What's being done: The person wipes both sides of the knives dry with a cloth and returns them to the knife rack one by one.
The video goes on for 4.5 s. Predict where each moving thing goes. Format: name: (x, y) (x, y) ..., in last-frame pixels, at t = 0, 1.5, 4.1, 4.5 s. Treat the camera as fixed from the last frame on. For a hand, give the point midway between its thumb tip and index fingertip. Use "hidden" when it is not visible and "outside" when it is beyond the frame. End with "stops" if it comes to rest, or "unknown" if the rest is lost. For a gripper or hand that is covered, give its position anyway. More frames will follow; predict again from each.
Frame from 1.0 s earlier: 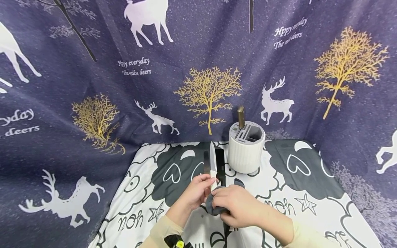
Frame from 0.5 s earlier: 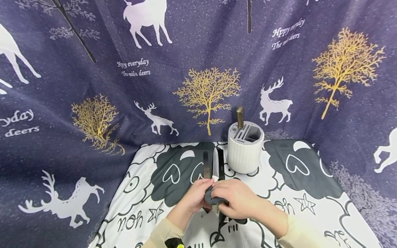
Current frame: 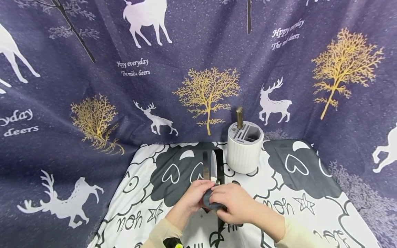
small white-handled knife: (214, 173) (216, 174) (221, 178) (222, 175)
grey and pink cloth: (212, 200) (226, 203) hidden (230, 212)
right hand: (214, 208) (224, 179) unknown

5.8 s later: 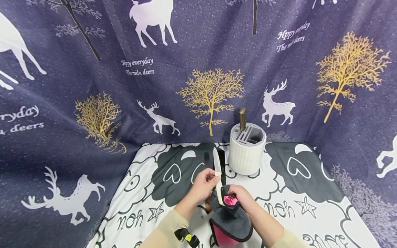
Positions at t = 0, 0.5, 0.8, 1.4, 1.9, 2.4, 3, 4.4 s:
small white-handled knife: (218, 174) (223, 174) (224, 175) (218, 172) (210, 172) (202, 172) (202, 169) (201, 160)
grey and pink cloth: (231, 218) (231, 209) (229, 211) (227, 216) (228, 220) (261, 213) (312, 191) (307, 198)
left hand: (219, 178) (223, 183) (223, 182) (219, 176) (210, 171) (202, 172) (204, 171) (200, 170)
right hand: (227, 194) (229, 185) (227, 186) (225, 191) (227, 197) (266, 189) (318, 172) (305, 191)

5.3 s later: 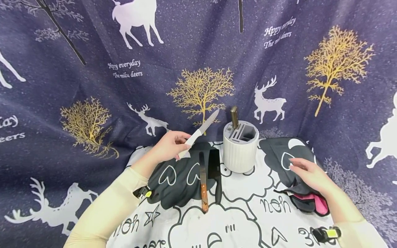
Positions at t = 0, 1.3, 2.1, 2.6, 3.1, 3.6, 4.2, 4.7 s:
small white-handled knife: (197, 134) (227, 107) (233, 114) (234, 115) (237, 117) hidden hidden hidden
left hand: (191, 143) (217, 106) (231, 106) (235, 102) (239, 104) (244, 106) (245, 114) (245, 117)
right hand: (290, 164) (242, 149) stops

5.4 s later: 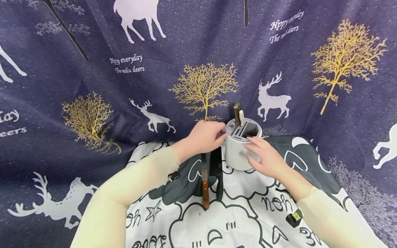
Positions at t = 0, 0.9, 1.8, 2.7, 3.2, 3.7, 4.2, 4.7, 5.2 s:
grey and pink cloth: hidden (313, 196) (313, 196) (301, 192) (299, 190) (301, 189) (303, 190) (319, 193) (314, 174)
long wooden-handled knife: (205, 181) (204, 179) (202, 179) (200, 174) (200, 174) (200, 175) (200, 175) (198, 174) (198, 168)
left hand: (226, 134) (204, 188) (202, 188) (201, 183) (202, 182) (201, 184) (201, 185) (200, 182) (200, 176)
right hand: (247, 152) (254, 181) (273, 187) (300, 184) (297, 182) (295, 182) (306, 184) (326, 183) (320, 161)

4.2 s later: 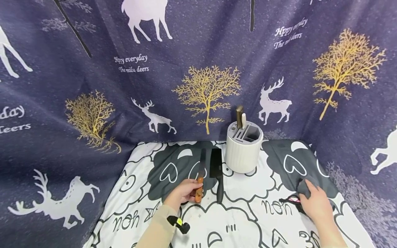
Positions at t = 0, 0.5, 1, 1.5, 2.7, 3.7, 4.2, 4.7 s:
grey and pink cloth: (303, 194) (318, 196) (315, 178) (267, 149) (205, 156) (209, 137) (206, 146) (199, 155)
long wooden-handled knife: (201, 176) (199, 176) (200, 169) (203, 167) (207, 170) (208, 169) (208, 169) (204, 171)
left hand: (202, 186) (201, 184) (201, 178) (204, 177) (208, 178) (209, 180) (209, 177) (206, 173)
right hand: (306, 187) (325, 187) (321, 165) (272, 143) (212, 159) (213, 139) (210, 150) (204, 163)

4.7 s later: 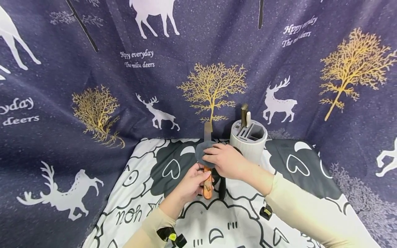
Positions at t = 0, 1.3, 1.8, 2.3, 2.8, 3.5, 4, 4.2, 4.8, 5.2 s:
grey and pink cloth: (204, 153) (204, 152) (203, 149) (209, 137) (212, 132) (208, 143) (204, 153) (204, 153) (210, 144) (215, 138)
left hand: (209, 170) (209, 172) (208, 173) (212, 178) (214, 182) (213, 178) (209, 173) (210, 174) (213, 181) (216, 186)
right hand: (208, 161) (207, 163) (208, 156) (212, 141) (215, 137) (212, 150) (209, 163) (209, 163) (213, 152) (219, 143)

